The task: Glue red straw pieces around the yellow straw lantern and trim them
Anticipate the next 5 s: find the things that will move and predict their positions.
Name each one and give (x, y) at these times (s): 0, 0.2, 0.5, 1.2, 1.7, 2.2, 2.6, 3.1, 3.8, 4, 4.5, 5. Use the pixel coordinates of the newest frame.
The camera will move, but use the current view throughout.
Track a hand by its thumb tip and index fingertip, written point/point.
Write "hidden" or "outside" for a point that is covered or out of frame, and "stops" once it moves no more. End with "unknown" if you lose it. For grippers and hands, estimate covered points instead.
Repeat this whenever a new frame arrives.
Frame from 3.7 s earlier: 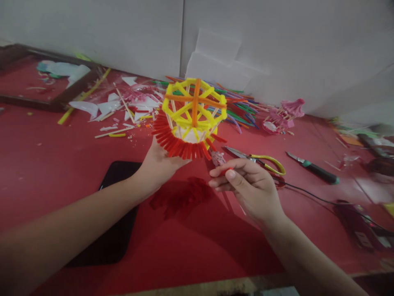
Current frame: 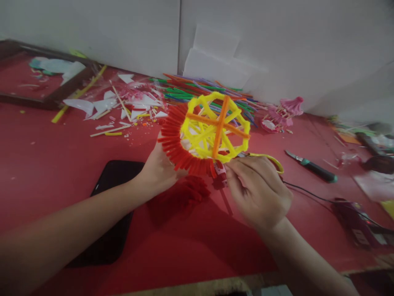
yellow straw lantern with red fringe: (207, 134) (206, 132) (205, 130) (206, 132) (209, 134) (208, 132) (181, 113) (186, 116) (203, 128) (205, 130) (210, 135) (210, 135)
short red straw piece: hidden hidden hidden hidden hidden hidden hidden hidden (216, 172) (226, 175) (223, 172) (220, 170)
right hand: (231, 165)/(218, 166) (231, 165)/(221, 164) (233, 167)/(228, 157) (231, 163)/(226, 167) (233, 168)/(227, 172) (235, 166)/(228, 168) (196, 207)/(196, 202) (198, 204)/(193, 207) (222, 184)/(207, 181) (233, 188)/(220, 185) (231, 178)/(228, 180) (226, 173)/(222, 176)

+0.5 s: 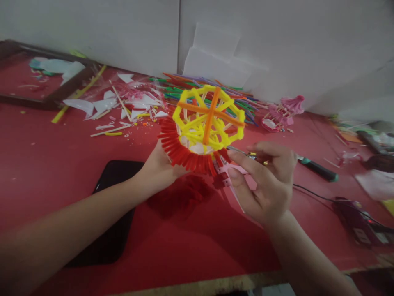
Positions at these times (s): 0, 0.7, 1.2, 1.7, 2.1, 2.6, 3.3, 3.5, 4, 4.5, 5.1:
yellow straw lantern with red fringe: (204, 129) (206, 131) (209, 133) (208, 131) (181, 112) (186, 115) (202, 127) (205, 129) (210, 135) (210, 134) (208, 132)
short red straw piece: hidden hidden hidden hidden hidden hidden (216, 171) (225, 175) (223, 171) (219, 169) (219, 166)
left hand: (211, 166)/(205, 135) (210, 166)/(205, 131) (214, 171)/(212, 157) (215, 171)/(210, 154) (196, 146)/(186, 132) (197, 151)/(188, 135) (209, 166)/(203, 140) (210, 170)/(206, 142) (209, 167)/(211, 157) (213, 168)/(217, 153) (215, 169)/(215, 153)
right hand: (233, 166)/(228, 156) (231, 163)/(226, 166) (233, 167)/(227, 171) (235, 165)/(228, 167) (196, 207)/(196, 202) (198, 203)/(193, 207) (221, 184)/(207, 181) (233, 187)/(219, 184) (231, 177)/(228, 179) (226, 173)/(222, 175) (224, 174)/(219, 174)

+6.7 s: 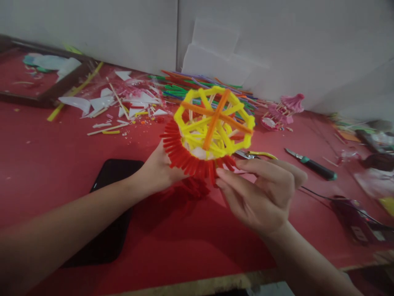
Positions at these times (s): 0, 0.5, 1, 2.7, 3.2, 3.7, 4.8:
yellow straw lantern with red fringe: (208, 132) (180, 108) (187, 113) (188, 114) (190, 117) (191, 119) (179, 109)
pink hot glue gun: (225, 167) (224, 168) (263, 180) (253, 181) (257, 181) (261, 181) (237, 165)
left hand: (212, 172)/(211, 150) (195, 147)/(182, 122) (195, 152)/(180, 119) (193, 152)/(184, 128) (197, 152)/(189, 125) (197, 153)/(195, 134) unknown
right hand: (224, 173)/(222, 174) (244, 174)/(227, 159) (249, 178)/(244, 170) (248, 179)/(245, 174) unknown

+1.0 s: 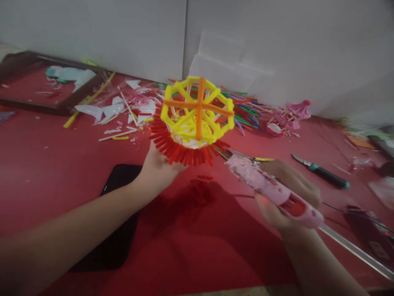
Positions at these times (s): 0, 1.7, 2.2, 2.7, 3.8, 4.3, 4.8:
yellow straw lantern with red fringe: (194, 121) (196, 121) (198, 125) (198, 126) (187, 117) (181, 113) (192, 118)
pink hot glue gun: (271, 188) (261, 190) (265, 190) (269, 189) (244, 172) (231, 173) (236, 183)
left hand: (202, 158)/(187, 126) (200, 158)/(191, 135) (203, 159)/(196, 132) (204, 160)/(202, 141) unknown

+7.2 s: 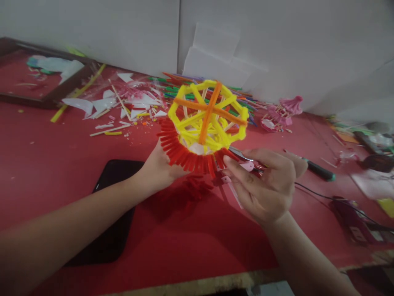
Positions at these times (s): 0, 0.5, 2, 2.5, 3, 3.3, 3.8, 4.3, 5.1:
yellow straw lantern with red fringe: (203, 127) (206, 129) (195, 120) (199, 124) (204, 129) (205, 128) (208, 131) stops
short red straw piece: hidden hidden (223, 159) (217, 161) (215, 160) (217, 159) (217, 162) (218, 163) hidden
left hand: (211, 168)/(209, 146) (214, 172)/(211, 130) (199, 155)/(188, 128) unknown
right hand: (230, 164)/(222, 161) (233, 163)/(223, 167) (229, 164)/(224, 163) (223, 163)/(219, 162) (224, 166)/(215, 161) (223, 165)/(218, 162) (222, 165)/(218, 166) (224, 168)/(219, 172) (223, 181)/(220, 163)

